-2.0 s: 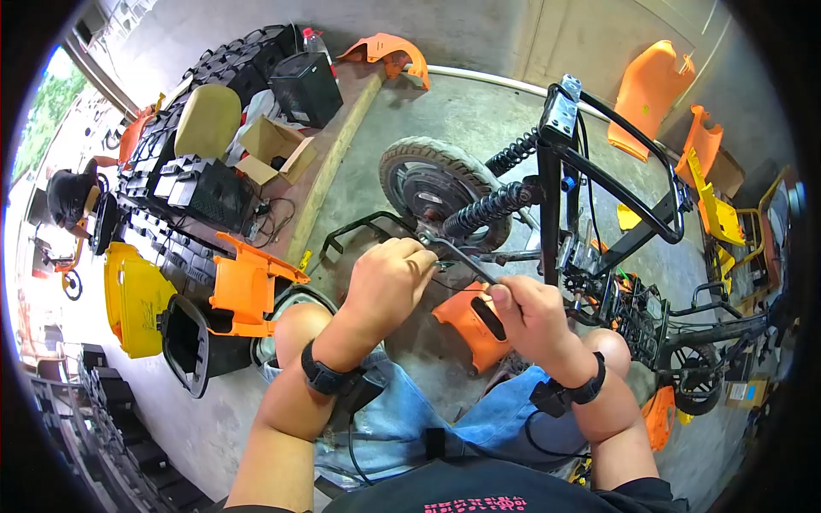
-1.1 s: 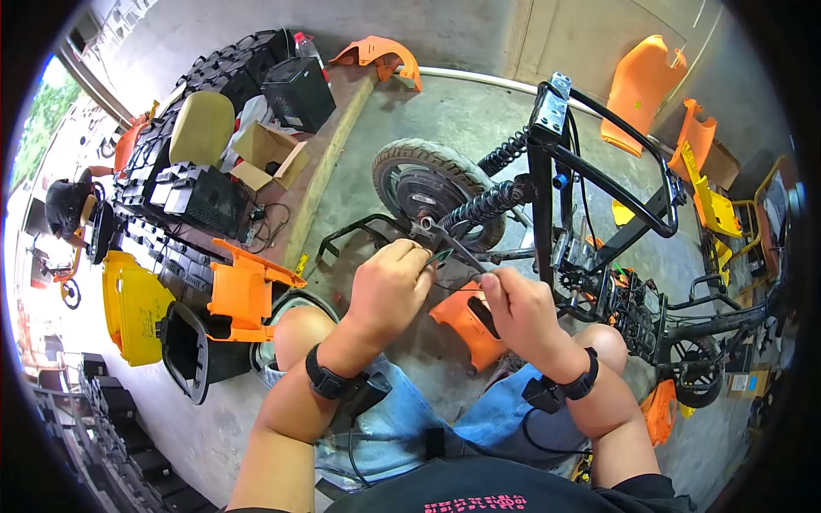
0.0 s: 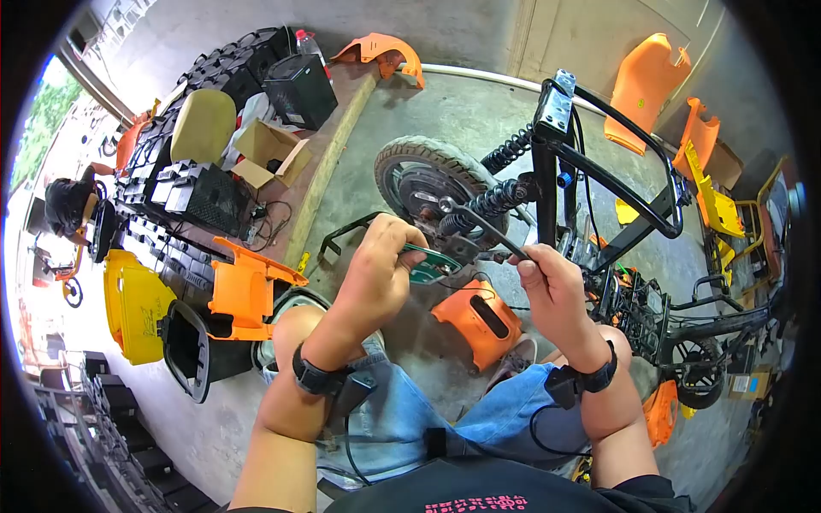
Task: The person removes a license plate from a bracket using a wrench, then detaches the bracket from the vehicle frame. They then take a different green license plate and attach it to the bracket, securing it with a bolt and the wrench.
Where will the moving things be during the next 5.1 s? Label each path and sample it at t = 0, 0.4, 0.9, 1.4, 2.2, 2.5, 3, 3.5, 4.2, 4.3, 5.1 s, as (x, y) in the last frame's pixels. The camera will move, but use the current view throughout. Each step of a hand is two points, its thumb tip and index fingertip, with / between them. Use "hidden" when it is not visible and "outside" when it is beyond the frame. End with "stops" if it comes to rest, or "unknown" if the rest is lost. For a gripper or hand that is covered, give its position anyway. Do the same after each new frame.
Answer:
black L-shaped socket wrench: (491, 231) (480, 244) (478, 252) (476, 247) (483, 245) (570, 214) (577, 218) (586, 215) (482, 254) (513, 239) (551, 218)
green license plate: (423, 262) (433, 263) (422, 260) (416, 256) (410, 253) (413, 255) (413, 252) (411, 251) (396, 251) (395, 251) (407, 253)
black slotted metal bracket: (455, 250) (470, 261) (471, 257) (464, 252) (461, 241) (470, 248) (470, 251) (468, 245) (454, 251) (455, 244) (451, 238)
left hand: (415, 257)/(421, 246) (429, 265)/(436, 251) (427, 256)/(420, 236) (423, 247)/(419, 228) (398, 225)/(399, 220) (407, 231)/(409, 224) (411, 235)/(415, 225) (408, 234)/(412, 225) (411, 244)/(421, 233) (409, 243)/(417, 231) (420, 245)/(423, 233)
right hand: (519, 264)/(516, 259) (508, 275)/(508, 267) (498, 280)/(498, 268) (496, 283)/(496, 272) (503, 278)/(503, 282) (568, 241)/(550, 249) (560, 249)/(540, 251) (557, 247)/(544, 250) (497, 283)/(505, 285) (510, 267)/(514, 270) (548, 256)/(532, 267)

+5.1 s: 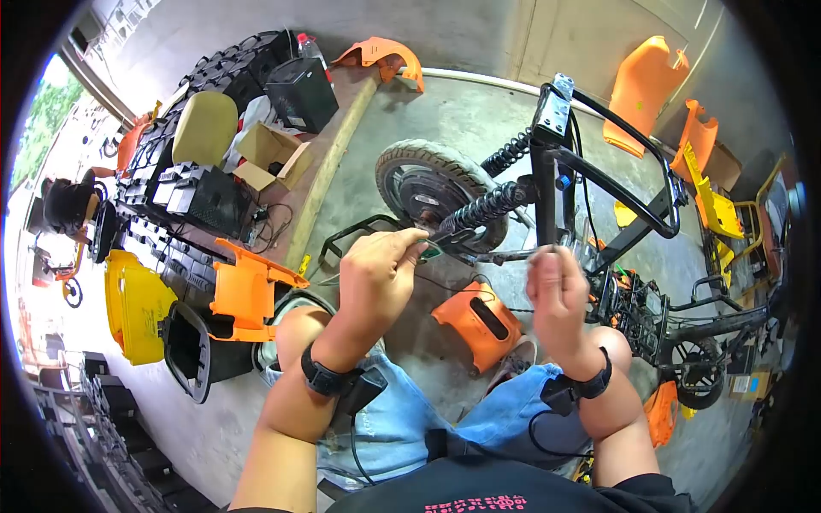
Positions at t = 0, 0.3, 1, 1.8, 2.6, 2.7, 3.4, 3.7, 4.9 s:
black L-shaped socket wrench: (549, 218) (526, 237) (537, 226) (462, 278) (468, 272) (471, 273) (513, 244) (552, 216) (525, 224)
green license plate: (408, 253) (412, 254) (410, 252) (403, 285) (411, 278) (410, 269) (445, 289) (419, 288) (412, 340)
black slotted metal bracket: (452, 239) (458, 241) (450, 262) (404, 310) (446, 308) (457, 298) (480, 273) (496, 252) (484, 266)
left hand: (420, 246)/(424, 234) (419, 246)/(421, 232) (403, 233)/(400, 227) (352, 240)/(365, 221) (365, 238)/(369, 226) (365, 234)/(370, 223) (444, 271)/(446, 261) (400, 236)/(415, 235) (469, 269)/(476, 284)
right hand: (546, 255)/(530, 267) (518, 268)/(509, 284) (516, 269)/(501, 278) (455, 336)/(445, 307) (455, 334)/(458, 307) (465, 321)/(470, 308) (512, 270)/(515, 275) (543, 250)/(537, 264) (522, 245)/(519, 262)

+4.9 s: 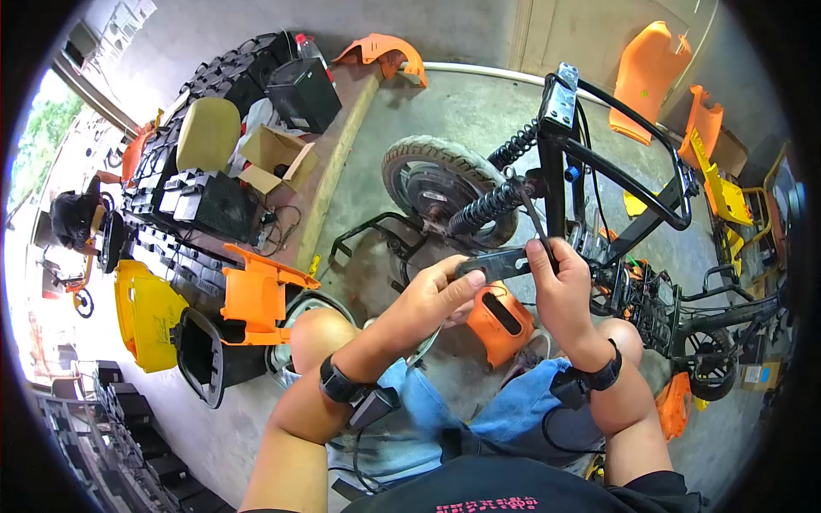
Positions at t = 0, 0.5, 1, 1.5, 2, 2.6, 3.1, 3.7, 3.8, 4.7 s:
black L-shaped socket wrench: (535, 221) (521, 222) (499, 242) (486, 280) (476, 307) (490, 297) (487, 326) (527, 283) (535, 272) (513, 285)
green license plate: (423, 344) (405, 316) (400, 321) (395, 312) (393, 310) (404, 307) (439, 320) (486, 283) (507, 247) (485, 267)
black slotted metal bracket: (494, 265) (474, 247) hidden hidden hidden hidden hidden hidden hidden hidden
left hand: (479, 270)/(487, 284) (431, 238)/(445, 254) (421, 236)/(423, 242) (410, 235)/(421, 243) (411, 235)/(421, 244) (404, 234)/(420, 241) (441, 251)/(453, 258) (484, 251)/(487, 242) (504, 288)/(496, 253) (479, 284)/(477, 251)
right hand: (533, 242)/(530, 259) (524, 236)/(514, 254) (502, 268)/(507, 268) (501, 343)/(499, 343) (497, 324)/(504, 318) (474, 305)/(483, 307) (451, 339)/(456, 323) (498, 272)/(498, 285) (510, 259)/(504, 271) (488, 280)/(500, 275)

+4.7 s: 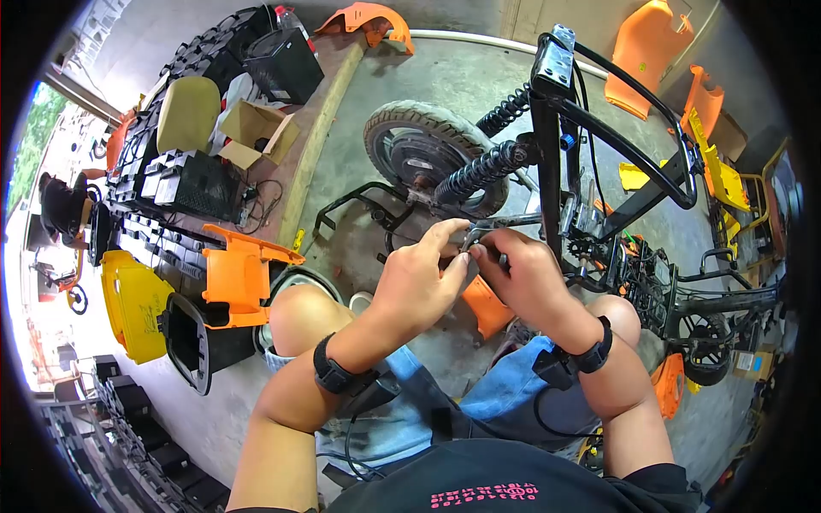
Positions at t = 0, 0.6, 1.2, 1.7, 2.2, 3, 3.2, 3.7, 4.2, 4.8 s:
black L-shaped socket wrench: (503, 260) (515, 252) (520, 260) (501, 266) (522, 252) (495, 284) (498, 280) (503, 275) (505, 268) (503, 277)
green license plate: (471, 241) (483, 244) (472, 244) (474, 246) (479, 244) (471, 252) (477, 246) (470, 236) (453, 239) (447, 239)
left hand: (465, 259)/(463, 222) (461, 278)/(468, 229) (467, 267)/(466, 228) (464, 274)/(465, 232) (467, 273)/(466, 215) (443, 277)/(458, 216) (448, 271)/(470, 206) (447, 265)/(479, 221) (440, 267)/(473, 236) (435, 264)/(462, 228)
right hand: (475, 255)/(488, 249) (491, 238)/(501, 246) (491, 241)/(495, 242) (476, 255)/(483, 250) (494, 239)/(503, 240) (469, 274)/(477, 269) (468, 273)/(477, 267) (467, 266)/(477, 263) (462, 269)/(459, 273) (473, 262)/(468, 259)

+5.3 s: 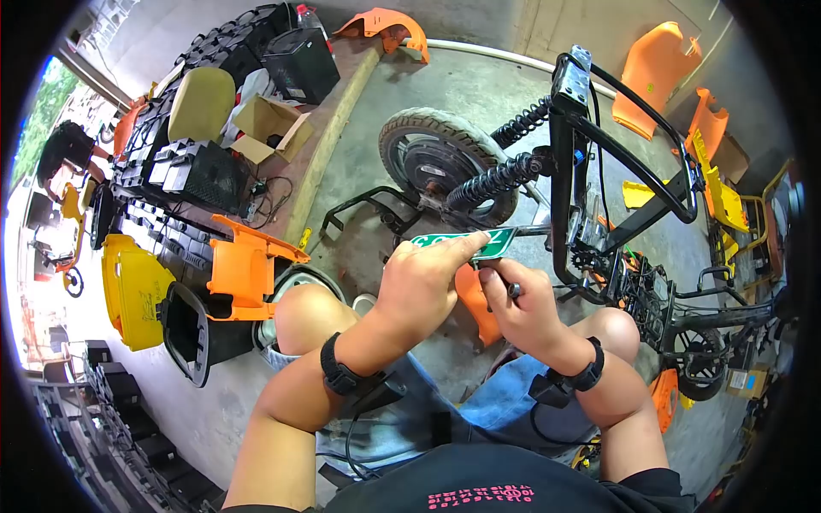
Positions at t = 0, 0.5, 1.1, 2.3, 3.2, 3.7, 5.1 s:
black L-shaped socket wrench: (513, 291) (518, 300) (517, 296) (495, 305) (489, 306) (488, 311) (499, 294)
right hand: (485, 275)/(480, 275) (490, 281)/(485, 272) (490, 281)/(486, 274) (485, 262)/(482, 270) (487, 256)/(479, 272) (487, 262)/(480, 279) (479, 273)/(480, 268)

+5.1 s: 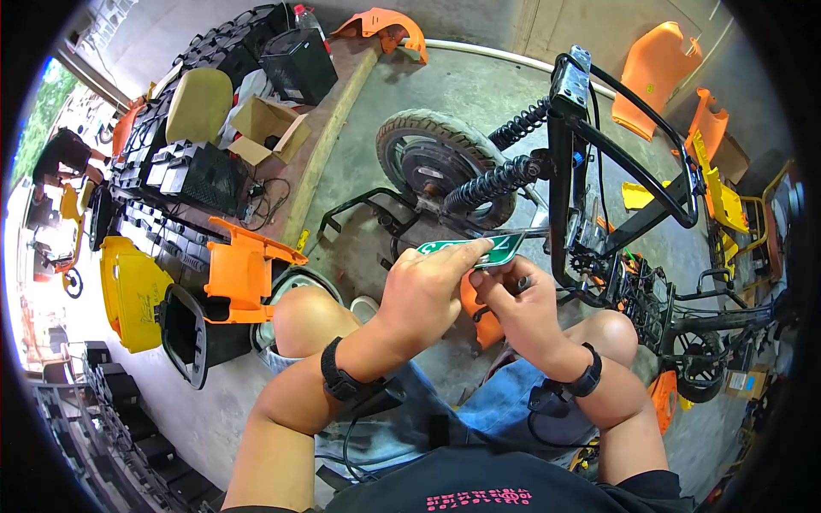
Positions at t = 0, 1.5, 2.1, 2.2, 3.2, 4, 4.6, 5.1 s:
black L-shaped socket wrench: (495, 301) (526, 284) (535, 268) (537, 272) (548, 271) (510, 278) (523, 269) (595, 240)
green license plate: (471, 250) (471, 270) (485, 253) (485, 252) (490, 253) (494, 269) (511, 232) (533, 306)
left hand: (452, 280)/(489, 242) (469, 262)/(458, 225) (465, 288)/(475, 232) (470, 287)/(474, 233) (449, 249)/(440, 213) (416, 227)/(421, 212) (384, 218)/(390, 201) (329, 211)/(329, 193)
right hand: (475, 280)/(476, 274) (501, 257)/(496, 249) (501, 254)/(501, 259) (504, 252)/(500, 260) (516, 249)/(508, 267) (489, 268)/(496, 277) (501, 253)/(502, 256) (571, 215)/(551, 233)

